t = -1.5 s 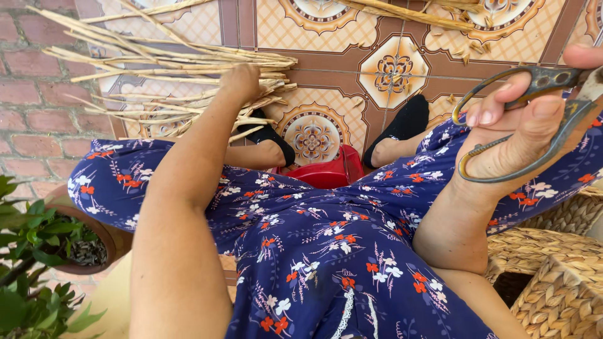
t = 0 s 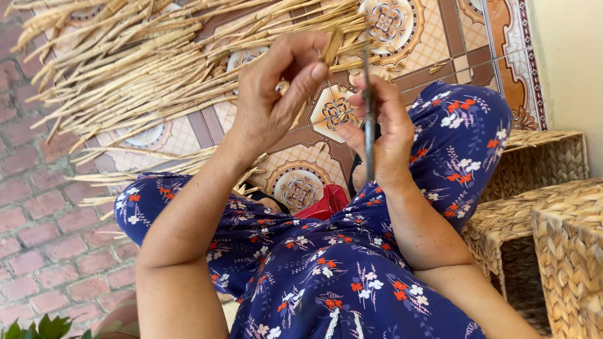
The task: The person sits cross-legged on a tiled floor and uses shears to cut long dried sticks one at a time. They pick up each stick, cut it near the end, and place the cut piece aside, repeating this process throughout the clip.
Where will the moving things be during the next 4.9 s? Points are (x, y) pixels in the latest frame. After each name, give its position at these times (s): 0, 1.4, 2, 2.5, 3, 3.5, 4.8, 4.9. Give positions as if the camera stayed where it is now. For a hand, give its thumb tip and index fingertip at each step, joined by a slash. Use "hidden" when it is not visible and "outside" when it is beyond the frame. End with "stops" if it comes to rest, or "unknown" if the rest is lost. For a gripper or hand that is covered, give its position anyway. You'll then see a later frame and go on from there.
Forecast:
metal shears: (368, 104) (347, 115) (356, 121) (372, 119) (461, 89) (443, 86) (458, 77) (459, 75)
dried stick: (330, 52) (336, 107) (351, 110) (375, 114) (253, 87) (81, 190) (199, 199) (188, 201)
left hand: (319, 64)/(321, 45) (323, 108)/(326, 98) (340, 110)/(333, 106) (359, 109)/(353, 105) (177, 76)/(180, 79) (115, 191)/(112, 185) (239, 166)/(230, 157) (248, 173)/(233, 159)
right hand: (337, 126)/(366, 82) (317, 151)/(347, 97) (319, 149)/(355, 101) (336, 153)/(369, 106) (444, 106)/(445, 78) (464, 93)/(450, 72) (488, 88)/(467, 66) (490, 86)/(468, 65)

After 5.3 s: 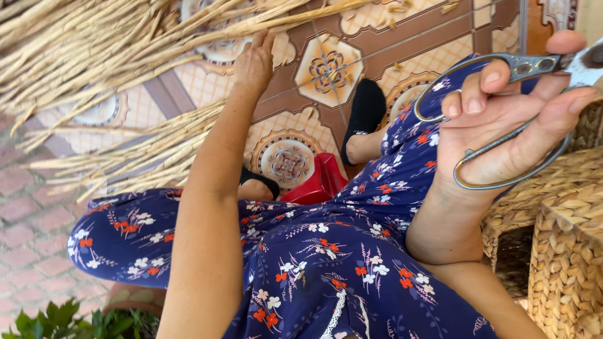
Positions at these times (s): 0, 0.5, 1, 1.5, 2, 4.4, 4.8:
metal shears: (561, 75) (551, 46) (533, 68) (420, 112) (390, 132) (489, 101) (477, 100)
dried stick: hidden (296, 16) (404, 40) (384, 163) (341, 160) hidden (160, 175)
left hand: (269, 56)/(272, 34) (284, 18)/(282, 10) (324, 95)/(331, 85) (374, 173)/(379, 140) (333, 164)/(335, 148) unknown
right hand: (581, 104)/(543, 65) (557, 83)/(512, 52) (464, 91)/(513, 38) (353, 147)/(397, 103) (334, 174)/(376, 107) (489, 124)/(495, 74) (495, 121)/(480, 72)

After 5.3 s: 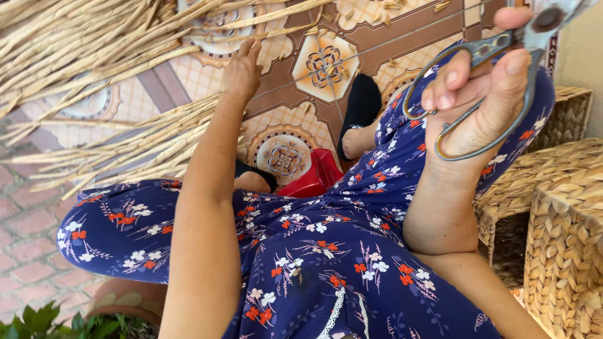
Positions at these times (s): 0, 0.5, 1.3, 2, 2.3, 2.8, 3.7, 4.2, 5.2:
metal shears: (523, 42) (511, 21) (438, 53) (351, 86) (376, 115) (366, 120) (417, 93) (420, 62) (465, 28)
dried stick: (250, 36) (293, 22) (383, 117) (336, 113) (327, 118) (352, 123) (218, 107) (108, 186) hidden
left hand: (260, 65)/(260, 39) (266, 33)/(261, 33) (336, 137)/(338, 127) (329, 106)/(326, 86) (324, 111)/(324, 87) (346, 113)/(343, 100) (88, 59)/(111, 89) (166, 142)/(162, 145) (252, 38)/outside
right hand: (521, 74)/(494, 48) (510, 43)/(482, 21) (392, 69)/(410, 32) (316, 117)/(336, 71) (331, 145)/(374, 81) (324, 150)/(365, 97) (384, 108)/(396, 79) (403, 88)/(442, 37) (441, 53)/(439, 32)

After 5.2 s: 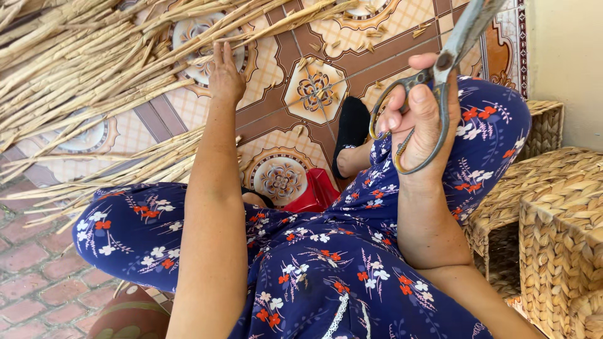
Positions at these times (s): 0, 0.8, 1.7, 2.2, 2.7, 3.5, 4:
metal shears: (441, 68) (408, 65) (306, 130) (334, 132) (344, 149) (345, 157) (348, 150)
dried stick: (240, 43) (339, 54) (230, 66) (290, 116) (301, 138) (309, 105) (319, 103)
left hand: (244, 69)/(224, 31) (344, 102)/(338, 95) (127, 72)/(129, 24) (263, 123)/(270, 95) (310, 152)/(299, 137) (319, 167)/(317, 152) (329, 154)/(327, 141)
right hand: (422, 91)/(419, 69) (371, 89)/(391, 59) (292, 159)/(290, 125) (307, 164)/(332, 107) (315, 182)/(343, 134) (312, 193)/(348, 140) (315, 185)/(352, 138)

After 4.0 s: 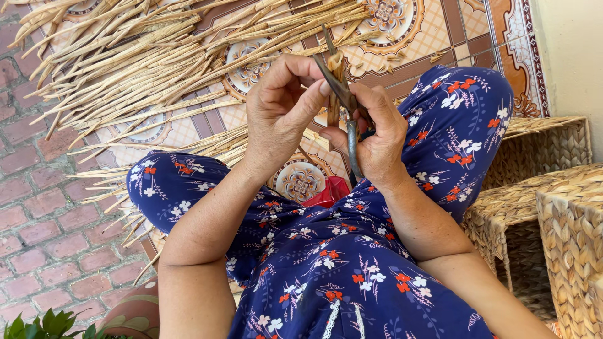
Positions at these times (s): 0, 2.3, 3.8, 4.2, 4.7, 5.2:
metal shears: (346, 99) (401, 65) (356, 52) (377, 65) (410, 57) (380, 32)
dried stick: hidden hidden (244, 27) (321, 34) (334, 79) (314, 62)
right hand: (317, 132)/(349, 87) (384, 86)/(388, 65) (337, 77)/(343, 58) (344, 91)/(365, 56) (354, 83)/(393, 37) (327, 62)/(361, 12)

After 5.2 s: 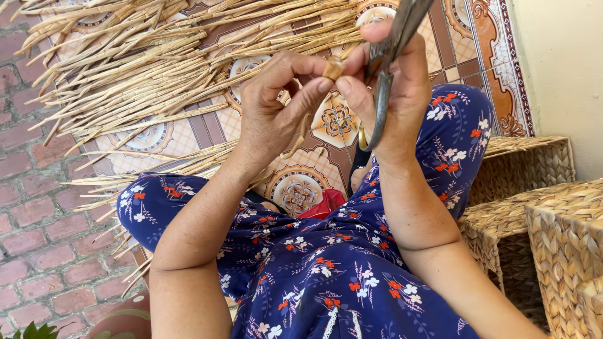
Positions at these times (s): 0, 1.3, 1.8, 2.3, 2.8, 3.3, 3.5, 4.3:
metal shears: (386, 57) (363, 88) (405, 78) (416, 68) (391, 61) (376, 43) (371, 38) (356, 77)
dried stick: (325, 80) (341, 94) (345, 79) (235, 169) (193, 202) hidden hidden hidden
dried stick: hidden hidden hidden hidden hidden (159, 115) (159, 115) (299, 61)
left hand: (329, 83)/(325, 71) (347, 91)/(345, 66) (352, 71)/(352, 57) (94, 112)/(92, 118) (242, 184)/(240, 179) (222, 112)/(217, 96) (221, 110)/(216, 95) (297, 34)/(298, 24)
right hand: (337, 81)/(369, 39) (330, 118)/(360, 72) (371, 96)/(391, 69) (393, 78)/(409, 57) (377, 77)/(385, 56) (355, 61)/(366, 50) (352, 57)/(361, 46) (325, 108)/(354, 56)

